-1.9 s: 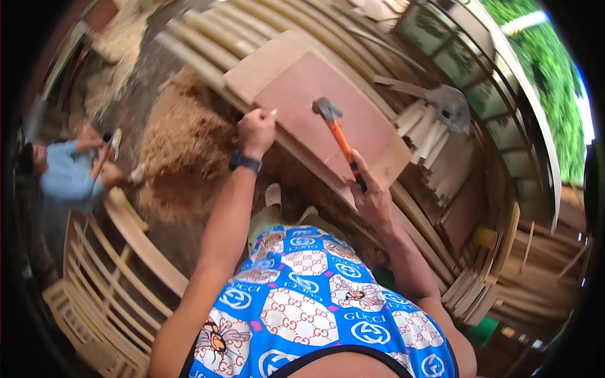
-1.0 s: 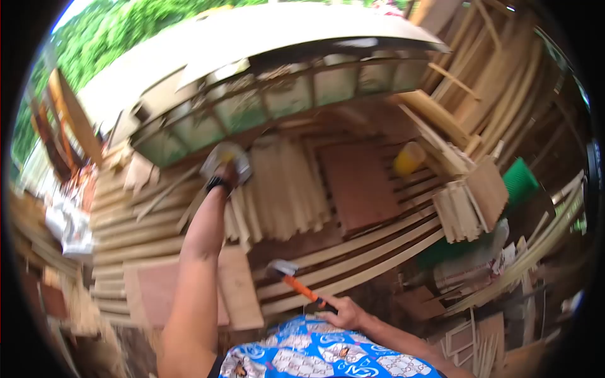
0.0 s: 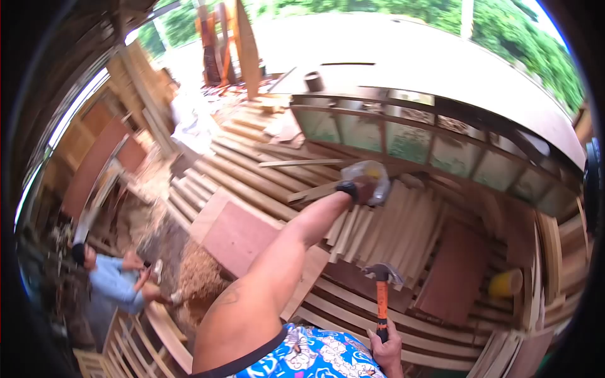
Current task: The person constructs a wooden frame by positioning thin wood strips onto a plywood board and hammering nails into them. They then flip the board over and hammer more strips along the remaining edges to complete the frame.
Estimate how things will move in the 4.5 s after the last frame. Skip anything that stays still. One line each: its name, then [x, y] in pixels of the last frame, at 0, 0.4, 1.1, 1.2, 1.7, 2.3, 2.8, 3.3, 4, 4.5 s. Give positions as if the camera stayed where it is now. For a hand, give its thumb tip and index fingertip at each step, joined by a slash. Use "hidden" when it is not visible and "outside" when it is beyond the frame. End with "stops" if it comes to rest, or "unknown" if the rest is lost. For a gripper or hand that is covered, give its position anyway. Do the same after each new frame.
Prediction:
claw hammer with orange and black handle: [382, 301] [384, 293] [382, 293] [379, 294] [348, 301] [341, 307] [286, 301] [287, 296] [279, 292] [274, 293]
bunch of small nails: hidden hidden [319, 224] [291, 238] [247, 243] [239, 249] [231, 254] stops
small nail: hidden hidden hidden hidden hidden hidden hidden [254, 302] [253, 277] [262, 270]
left hand: [368, 187]/[371, 183] [369, 183]/[373, 181] [324, 212]/[325, 211] [295, 224]/[297, 223] [253, 233]/[252, 235] [259, 230]/[256, 234] [230, 245]/[231, 247] [246, 301]/[251, 301] [244, 276]/[248, 275] [252, 267]/[254, 266]
right hand: [370, 333]/[380, 317] [374, 328]/[383, 310] [372, 328]/[379, 313] [369, 328]/[375, 314] [345, 336]/[350, 318] [336, 342]/[344, 325] [288, 337]/[294, 321] [281, 329]/[291, 312] [273, 327]/[284, 309] [270, 329]/[281, 313]

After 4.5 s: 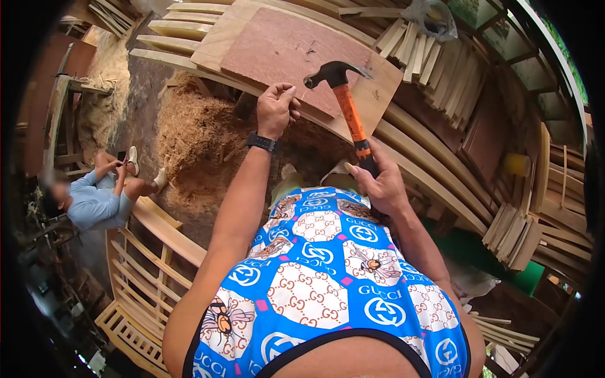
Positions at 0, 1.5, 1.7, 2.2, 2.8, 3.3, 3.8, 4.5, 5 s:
claw hammer with orange and black handle: [350, 115] [337, 98] [322, 110] [322, 105] [325, 113] [366, 141] [365, 140] [345, 125] [345, 116]
small nail: hidden hidden hidden hidden hidden hidden hidden [250, 85] [233, 48]
left hand: [293, 87]/[293, 88] [277, 89]/[269, 97] [283, 82]/[283, 93] [282, 80]/[288, 99] [283, 84]/[283, 105] [287, 83]/[279, 84] [274, 81]/[270, 74] [249, 82]/[247, 83] [232, 46]/[233, 46]
right hand: [351, 169]/[357, 144] [351, 152]/[349, 115] [343, 154]/[340, 121] [345, 153]/[340, 121] [347, 153]/[342, 122] [373, 182]/[379, 151] [367, 186]/[378, 153] [359, 175]/[363, 136] [359, 171]/[364, 128]

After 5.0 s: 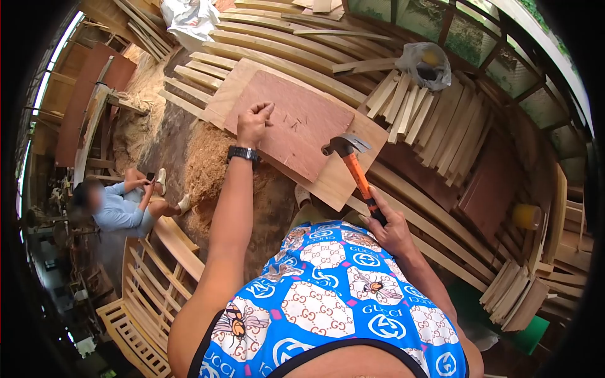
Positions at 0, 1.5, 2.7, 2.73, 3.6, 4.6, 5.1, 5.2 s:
claw hammer with orange and black handle: [357, 176] [316, 97] [317, 94] [316, 91] [310, 101] [388, 147] [403, 138] [404, 134]
small nail: [272, 107] [292, 83] [281, 81] [281, 81] hidden hidden hidden hidden
left hand: [272, 106]/[272, 105] [289, 84]/[272, 66] [268, 81]/[257, 63] [268, 81]/[257, 63] [271, 81]/[260, 65] [307, 133]/[301, 134] [309, 112]/[310, 107] [315, 105]/[317, 103]
right hand: [366, 221]/[371, 186] [339, 138]/[334, 104] [337, 134]/[331, 103] [336, 134]/[332, 102] [334, 133]/[324, 104] [386, 195]/[397, 168] [395, 188]/[410, 159] [394, 185]/[408, 156]

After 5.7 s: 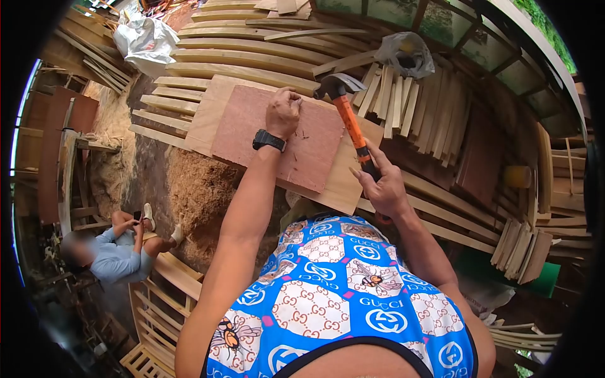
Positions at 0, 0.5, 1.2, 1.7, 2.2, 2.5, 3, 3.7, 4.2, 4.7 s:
claw hammer with orange and black handle: [352, 124] [340, 108] [341, 103] [339, 99] [328, 94] [323, 97] [315, 97] [370, 135] [365, 152] [362, 150]
left hand: [297, 100]/[296, 98] [304, 104]/[301, 103] [303, 107]/[303, 104] [302, 99]/[300, 100] [293, 95]/[292, 83] [291, 96]/[289, 82] [290, 96]/[286, 80] [284, 149]/[277, 139] [277, 147]/[270, 148] [263, 138]/[260, 135]
right hand: [359, 173]/[364, 141] [348, 156]/[352, 123] [347, 154]/[352, 121] [354, 146]/[348, 115] [349, 149]/[347, 116] [343, 148]/[342, 117] [336, 147]/[337, 116] [370, 181]/[376, 155] [365, 196]/[368, 170] [364, 193]/[368, 170]

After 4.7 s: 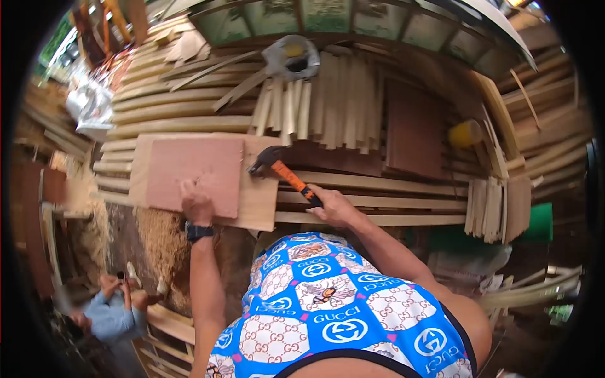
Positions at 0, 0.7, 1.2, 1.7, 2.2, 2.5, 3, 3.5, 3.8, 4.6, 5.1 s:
claw hammer with orange and black handle: [289, 177] [325, 177] [325, 177] [325, 177] [325, 177] [325, 177] [325, 177] [329, 189] [350, 202] [357, 198] [278, 187]
bunch of small nails: [203, 174] [203, 174] [203, 174] [217, 201] [228, 222] [234, 231] [214, 235] [207, 152] [252, 88] hidden hidden
left hand: [197, 185]/[193, 182] [176, 190]/[173, 178] [182, 191]/[183, 183] [233, 225]/[248, 221] [241, 219]/[256, 213] [246, 218]/[261, 217] [226, 241]/[231, 241] [216, 152]/[221, 151] [257, 92]/[261, 93] [162, 135]/[153, 132] [155, 169]/[144, 168]
right hand: [311, 211]/[309, 185] [314, 207]/[314, 183] [215, 194]/[212, 166] [240, 237]/[228, 209] [251, 254]/[236, 230] [269, 195]/[258, 190] [365, 143]/[351, 143] [332, 209]/[345, 207] [345, 220]/[356, 226] [372, 212]/[356, 198] [284, 173]/[289, 164]

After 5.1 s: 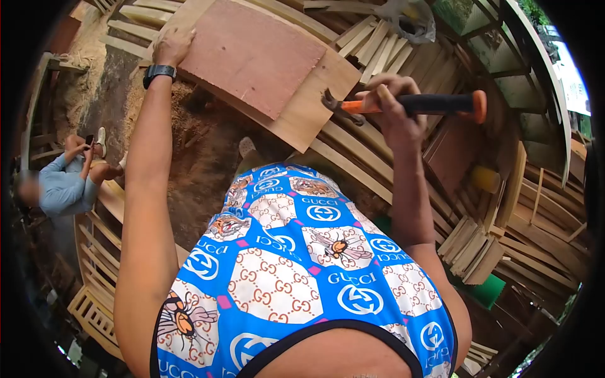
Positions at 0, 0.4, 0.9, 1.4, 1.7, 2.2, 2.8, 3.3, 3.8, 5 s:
claw hammer with orange and black handle: [392, 106] [332, 111] [345, 108] [351, 104] [350, 79] [401, 113] [395, 130] [382, 155] [376, 130] [318, 96]
reddish plywood panel with wood strip frame: [251, 55] [274, 78] [290, 82] [293, 73] [297, 62] [293, 55] [223, 34] [265, 43] [269, 40] [232, 50]
left hand: [191, 32]/[177, 27] [228, 36]/[221, 31] [247, 31]/[240, 30] [241, 30]/[233, 27] [235, 39]/[229, 30] [266, 83]/[280, 60] outside [297, 7]/[297, 2] [315, 64]/[316, 27] [286, 87]/[279, 81]
right hand: [366, 98]/[370, 93] [304, 84]/[319, 88] [326, 66]/[340, 79] [325, 62]/[340, 71] [312, 55]/[329, 61] [349, 87]/[364, 97] [380, 123]/[384, 120] [407, 163]/[384, 150] [361, 169]/[385, 131] [353, 108]/[331, 91]

